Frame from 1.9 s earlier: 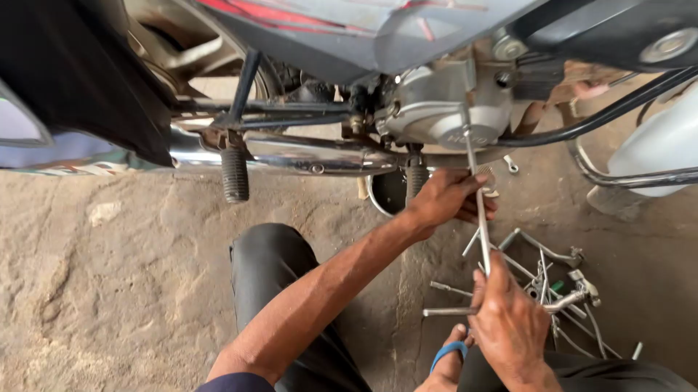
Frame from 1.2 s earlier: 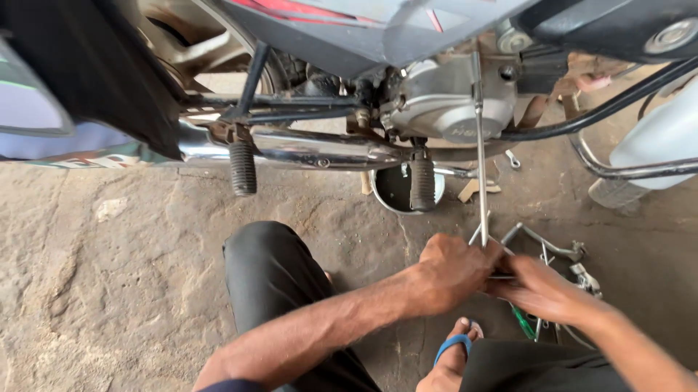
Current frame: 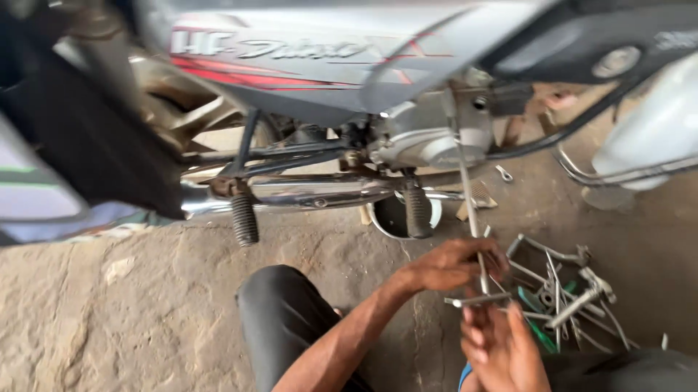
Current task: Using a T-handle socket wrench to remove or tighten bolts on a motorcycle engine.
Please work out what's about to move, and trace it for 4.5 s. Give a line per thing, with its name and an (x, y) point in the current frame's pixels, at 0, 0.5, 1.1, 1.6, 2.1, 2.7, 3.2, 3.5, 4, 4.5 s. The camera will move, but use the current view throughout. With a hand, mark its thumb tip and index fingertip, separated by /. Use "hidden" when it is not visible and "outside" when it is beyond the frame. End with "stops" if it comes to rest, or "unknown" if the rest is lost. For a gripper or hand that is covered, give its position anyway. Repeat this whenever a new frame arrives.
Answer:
steel T-handle socket wrench: (469, 199) (473, 197) (477, 196) (476, 198) (475, 198) (486, 211) (519, 196) (503, 188) (514, 199) (506, 186)
left hand: (485, 269)/(500, 265) (490, 239)/(494, 232) (486, 238)/(495, 238) (480, 218)/(490, 216) (478, 215)/(489, 211) (495, 227)/(507, 225) (525, 199)/(533, 200) (508, 197)/(524, 197) (554, 299)/(542, 243) (515, 290)/(532, 225)
right hand: (512, 304)/(475, 301) (501, 315)/(535, 296) (481, 347)/(488, 318) (476, 353)/(455, 357) (507, 318)/(467, 323) (535, 329)/(527, 320) (543, 297)/(515, 261) (509, 249)/(498, 251) (506, 278)/(525, 254) (532, 268)/(538, 260)

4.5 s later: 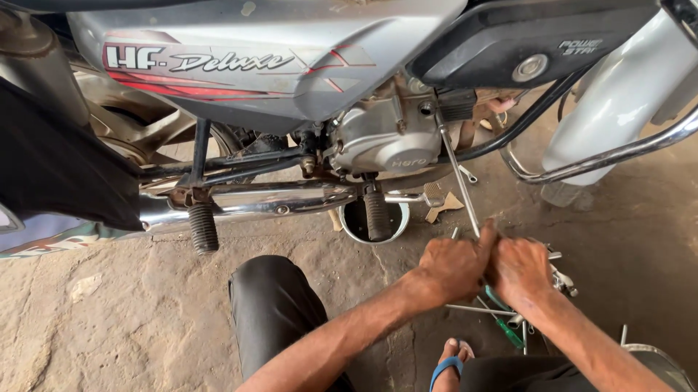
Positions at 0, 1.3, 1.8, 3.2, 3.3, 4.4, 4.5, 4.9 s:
left hand: (472, 284)/(484, 222) (508, 273)/(501, 248) (490, 286)/(497, 251) (468, 213)/(465, 194) (480, 230)/(473, 209) (484, 282)/(485, 265) (475, 281)/(481, 265) (470, 290)/(477, 267)
right hand: (490, 263)/(495, 256) (509, 270)/(492, 259) (569, 296)/(588, 274) (465, 261)/(482, 247) (462, 263)/(475, 249) (494, 281)/(505, 286) (489, 285)/(493, 285) (483, 298)/(480, 291)

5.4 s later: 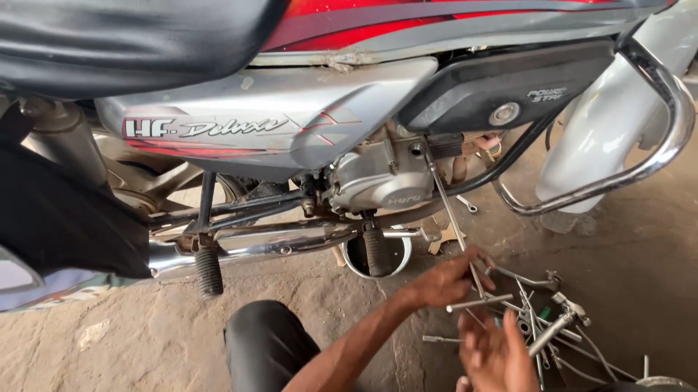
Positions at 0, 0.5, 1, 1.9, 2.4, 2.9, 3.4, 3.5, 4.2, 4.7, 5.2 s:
steel T-handle socket wrench: (453, 221) (458, 211) (463, 212) (465, 217) (465, 226) (489, 263) (455, 241) (454, 241) (445, 243) (449, 239) (442, 246)
left hand: (471, 283)/(489, 266) (479, 256)/(482, 260) (486, 260)/(493, 260) (475, 238)/(481, 240) (471, 238)/(476, 239) (499, 282)/(505, 282) (463, 256)/(470, 257) (459, 253)/(466, 251) (451, 311)/(457, 290) (467, 309)/(466, 287) (455, 307)/(469, 298)
right hand: (488, 320)/(473, 321) (504, 309)/(526, 290) (533, 317)/(547, 296) (447, 382)/(441, 385) (460, 379)/(455, 373) (531, 327)/(493, 321) (462, 297)/(470, 288) (461, 297)/(469, 288) (468, 322)/(491, 317) (469, 318)/(479, 313) (458, 327)/(434, 334)

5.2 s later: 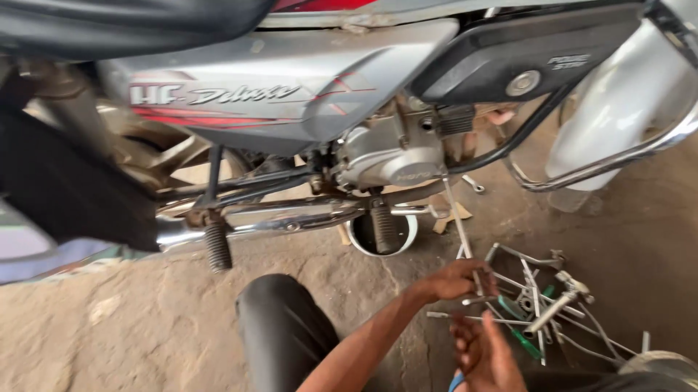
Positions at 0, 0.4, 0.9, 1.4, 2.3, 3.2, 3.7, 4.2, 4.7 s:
left hand: (473, 291)/(488, 282) (481, 258)/(475, 244) (474, 253)/(478, 253) (469, 239)/(476, 241) (481, 256)/(486, 260) (483, 250)/(490, 256) (481, 252)/(489, 256) (480, 250)/(488, 253) (480, 245)/(486, 246)
right hand: (479, 311)/(455, 318) (489, 297)/(494, 265) (455, 378)/(458, 377) (470, 340)/(456, 347) (491, 309)/(502, 294) (484, 303)/(496, 287) (481, 294)/(487, 278) (493, 317)/(491, 299) (466, 345)/(458, 343)

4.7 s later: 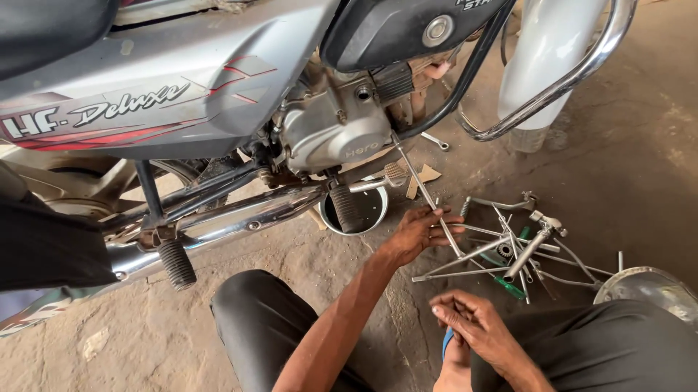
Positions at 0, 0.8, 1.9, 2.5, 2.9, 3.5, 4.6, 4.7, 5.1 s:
steel T-handle socket wrench: (429, 198) (428, 202) (396, 213) (393, 202) (392, 202) (398, 206) (395, 204) (394, 204) (400, 198)
left hand: (439, 210)/(449, 209) (442, 210)/(453, 211) (401, 214)/(403, 222) (400, 214)/(405, 213) (395, 215)/(400, 208) (411, 263)/(408, 255) (412, 256)/(406, 254) (411, 257)/(404, 256) (416, 253)/(411, 250)
right hand: (437, 311)/(432, 311) (467, 291)/(465, 285) (411, 240)/(399, 250) (408, 233)/(398, 240) (407, 228)/(396, 232) (407, 227)/(404, 233) (408, 255)/(426, 250) (409, 254)/(427, 248) (415, 254)/(424, 250)

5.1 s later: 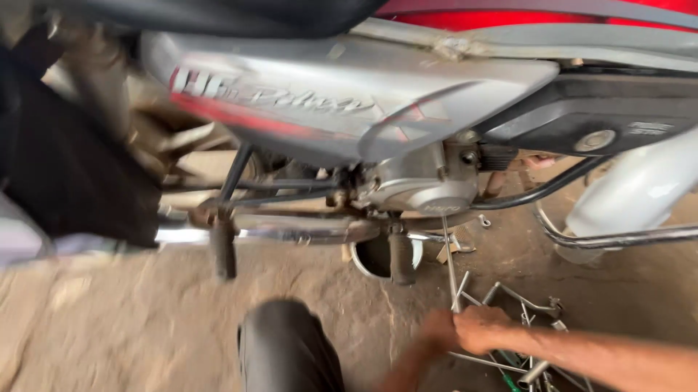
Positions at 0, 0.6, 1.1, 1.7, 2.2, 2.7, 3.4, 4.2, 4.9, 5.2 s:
steel T-handle socket wrench: (452, 270) (470, 282) (469, 295) (468, 298) (467, 296) (467, 292) (463, 284) (463, 279) (479, 299) (488, 287)
left hand: (451, 333)/(445, 327) (503, 348)/(494, 324) (487, 314)/(480, 301) (475, 296)/(476, 288) (476, 297)/(475, 284) (467, 299)/(468, 288) (469, 344)/(463, 341) (475, 346)/(461, 340) (521, 367)/(500, 357) (497, 347)/(502, 334)
right hand: (455, 337)/(463, 334) (476, 345)/(484, 325) (462, 332)/(457, 329) (475, 345)/(477, 332) (467, 343)/(471, 335) (485, 345)/(486, 312) (476, 348)/(486, 343) (470, 343)/(482, 346) (466, 345)/(483, 349) (491, 351)/(493, 350)

